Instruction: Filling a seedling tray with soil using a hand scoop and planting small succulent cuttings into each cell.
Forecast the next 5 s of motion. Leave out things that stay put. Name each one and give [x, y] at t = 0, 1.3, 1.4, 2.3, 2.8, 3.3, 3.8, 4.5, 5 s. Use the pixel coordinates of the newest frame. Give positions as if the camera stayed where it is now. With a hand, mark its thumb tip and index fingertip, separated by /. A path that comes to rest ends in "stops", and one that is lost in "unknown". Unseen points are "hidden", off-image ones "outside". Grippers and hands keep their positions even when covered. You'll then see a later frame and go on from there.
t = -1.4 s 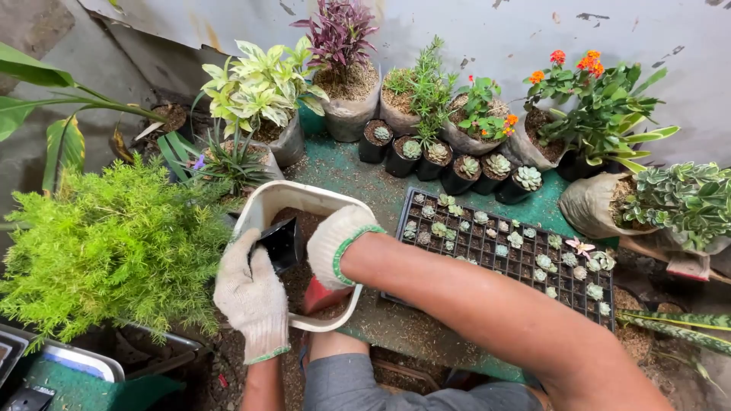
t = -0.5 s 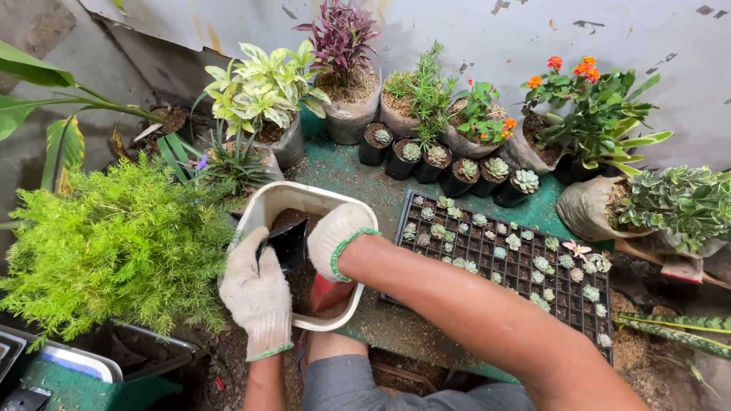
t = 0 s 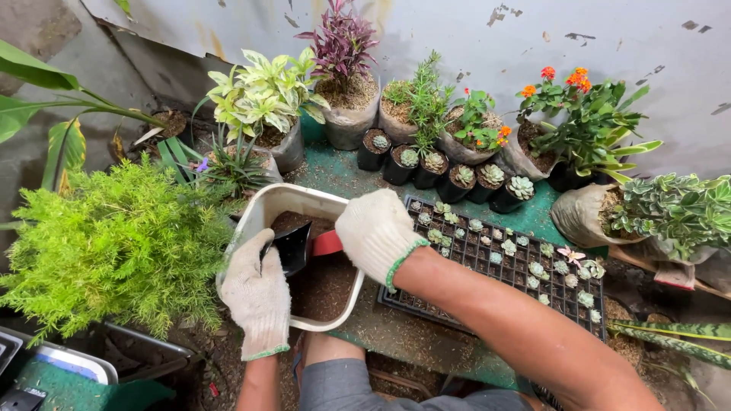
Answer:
red plastic hand scoop: [327, 243] [318, 235] [314, 236] [324, 228] [361, 236] [331, 257] [380, 214] [303, 236] [320, 226]
small black plastic planting bag: [292, 249] [317, 284] [313, 287] [321, 270] [317, 273] [315, 282] [322, 285] [304, 277] [322, 269]
left hand: [270, 246]/[270, 229] [292, 274]/[304, 263] [288, 276]/[297, 266] [296, 258]/[305, 248] [293, 251]/[295, 247] [291, 256]/[302, 248] [302, 275]/[311, 268] [279, 258]/[284, 261] [299, 255]/[306, 245]
right hand: [361, 237]/[366, 238] [347, 245]/[354, 243] [339, 246]/[346, 246] [359, 242]/[365, 237] [404, 251]/[395, 237] [375, 282]/[377, 272] [352, 246]/[360, 241] [329, 242]/[338, 240] [355, 241]/[365, 235]

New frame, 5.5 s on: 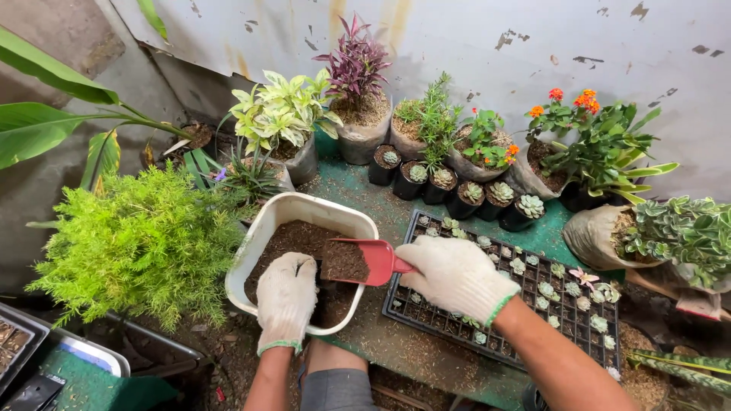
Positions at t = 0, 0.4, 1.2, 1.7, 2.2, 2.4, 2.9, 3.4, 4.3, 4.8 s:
red plastic hand scoop: [368, 261] [331, 265] [322, 256] [318, 254] [335, 246] [353, 236] [361, 260] [344, 230] [352, 240] [352, 240]
small black plastic planting bag: [326, 292] [320, 283] [319, 294] [318, 296] [331, 292] [335, 280] [321, 289] [323, 271] [320, 265] [333, 262]
left hand: [306, 266]/[313, 265] [296, 269]/[310, 268] [293, 269]/[294, 273] [304, 262]/[307, 271] [315, 267]/[320, 264] [312, 266]/[316, 258] [304, 257]/[308, 257] [300, 268]/[300, 257] [292, 266]/[290, 261] [305, 245]/[304, 240]
right hand: [407, 274]/[414, 268] [367, 293]/[375, 286] [351, 260]/[359, 262] [347, 258]/[353, 260] [366, 260]/[374, 260] [386, 257]/[399, 255] [393, 269]/[405, 262] [375, 246]/[387, 246] [348, 269]/[354, 271] [357, 274]/[362, 281]

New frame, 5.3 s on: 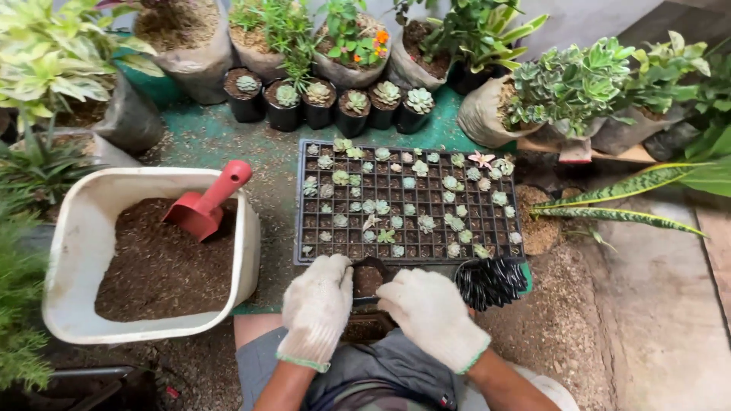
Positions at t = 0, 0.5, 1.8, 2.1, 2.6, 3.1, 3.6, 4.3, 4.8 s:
red plastic hand scoop: [203, 209] [203, 209] [176, 215] [190, 241] [214, 284] [192, 273] [167, 261] [193, 228] [193, 220]
left hand: [347, 272]/[345, 269] [354, 271]/[351, 264] [112, 252]/[108, 235] [125, 247]/[125, 230] [130, 266]/[144, 244] [134, 268]/[139, 242] [134, 260]/[123, 233] [110, 257]/[89, 229] [132, 271]/[127, 239]
right hand: [385, 306]/[384, 297] [390, 291]/[391, 288] [212, 232]/[224, 214] [207, 248]/[222, 235] [214, 254]/[233, 247] [206, 257]/[223, 256] [194, 271]/[218, 266] [248, 261]/[247, 238] [248, 252]/[244, 231]

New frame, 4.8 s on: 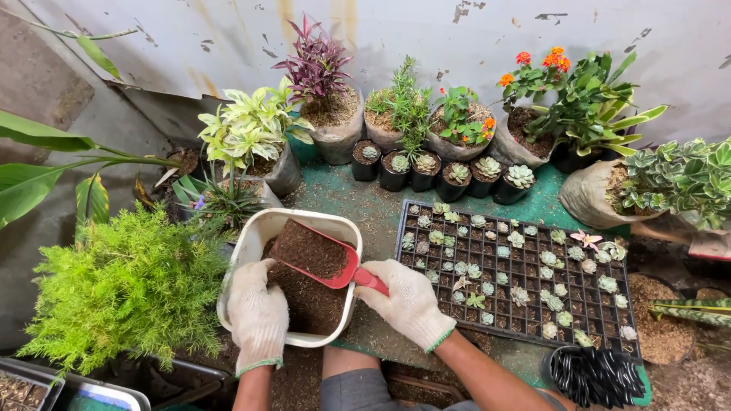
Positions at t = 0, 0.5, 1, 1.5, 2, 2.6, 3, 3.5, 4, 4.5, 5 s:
red plastic hand scoop: [324, 258] [406, 271] [538, 376] [511, 393] [503, 370] [481, 355] [482, 302] [481, 289] [478, 289] [504, 281] [331, 257]
small black plastic planting bag: [443, 346] [443, 346] [469, 353] [467, 347] [451, 373] [447, 355] [458, 347] [462, 352] [467, 353] [479, 351] hidden
left hand: [269, 290]/[271, 263] [286, 278]/[280, 253] [464, 367]/[463, 357] [449, 364]/[464, 334] [443, 363]/[459, 327] [441, 362]/[452, 322] [445, 357]/[449, 324] [452, 353]/[462, 328] [456, 337]/[452, 329] [468, 341]/[460, 331] [268, 294]/[264, 262]
right hand: [360, 292]/[358, 274] [448, 317]/[447, 288] outside/[582, 409] outside [549, 407]/[555, 407] [512, 392]/[520, 391] [484, 360]/[504, 356] [484, 348]/[495, 349] [486, 347]/[496, 348] [504, 337]/[514, 329] [382, 278]/[387, 265]

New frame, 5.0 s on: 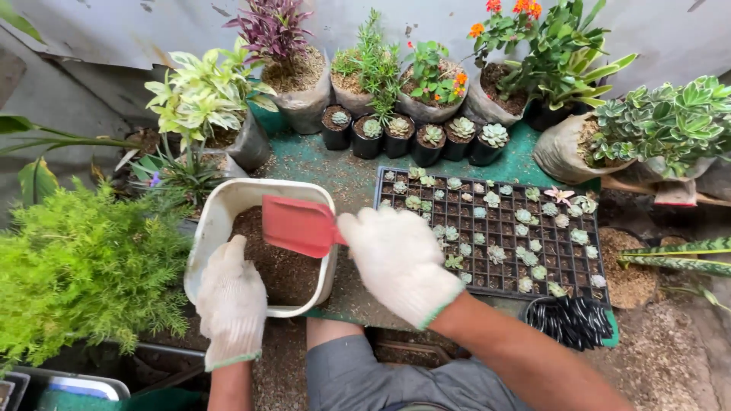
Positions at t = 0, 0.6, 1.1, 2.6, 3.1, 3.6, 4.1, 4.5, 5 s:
red plastic hand scoop: [304, 227] [277, 258] [295, 243] [337, 221] [507, 315] [507, 334] [500, 322] [497, 324] [506, 294]
left hand: [244, 271]/[238, 239] [247, 268]/[245, 262] [246, 253]/[219, 224] [265, 243]/[255, 227] [429, 324]/[434, 302] [438, 338]/[435, 335] [454, 303]/[440, 296] [456, 297]/[446, 305] [450, 296]/[443, 293]
right hand: [359, 245]/[362, 232] [305, 267]/[314, 265] [334, 263]/[340, 258] [377, 261]/[377, 233] [555, 358]/[541, 323] [560, 372]/[546, 343] [549, 354]/[543, 337] [535, 354]/[545, 337] [555, 330]/[558, 306]

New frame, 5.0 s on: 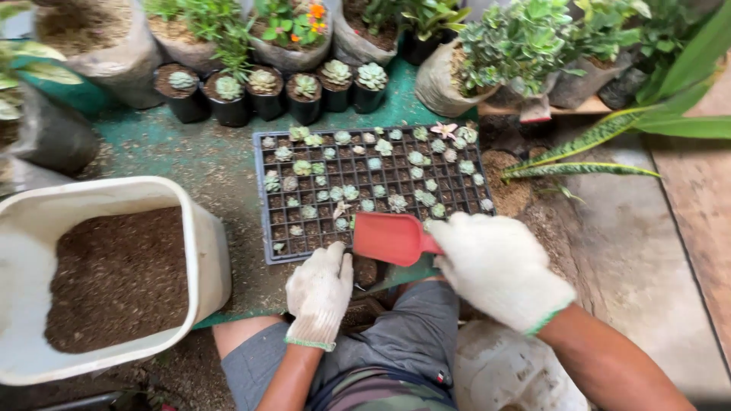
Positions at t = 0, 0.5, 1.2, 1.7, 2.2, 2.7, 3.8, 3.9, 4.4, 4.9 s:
red plastic hand scoop: [393, 239] [101, 250] [118, 277] [102, 273] [139, 231] [136, 232] [128, 226] [126, 223] [128, 218] [387, 239]
small black plastic planting bag: [365, 272] hidden hidden hidden hidden [348, 257] stops
left hand: [345, 255]/[341, 252] [45, 298]/[14, 274] [59, 297]/[23, 272] [85, 288]/[70, 288] [38, 290]/outside [55, 285]/[19, 262] [73, 280]/[61, 259] [83, 277]/[91, 265] [89, 273]/[96, 270] [239, 269]/[237, 252]
right hand: [441, 260]/[440, 237] [175, 237]/[186, 232] [149, 251]/[159, 247] [153, 263]/[160, 260] [180, 249]/[218, 242] [178, 251]/[214, 245] [178, 252]/[197, 242] [175, 248]/[202, 240] [181, 242]/[201, 236] [422, 263]/[418, 242]

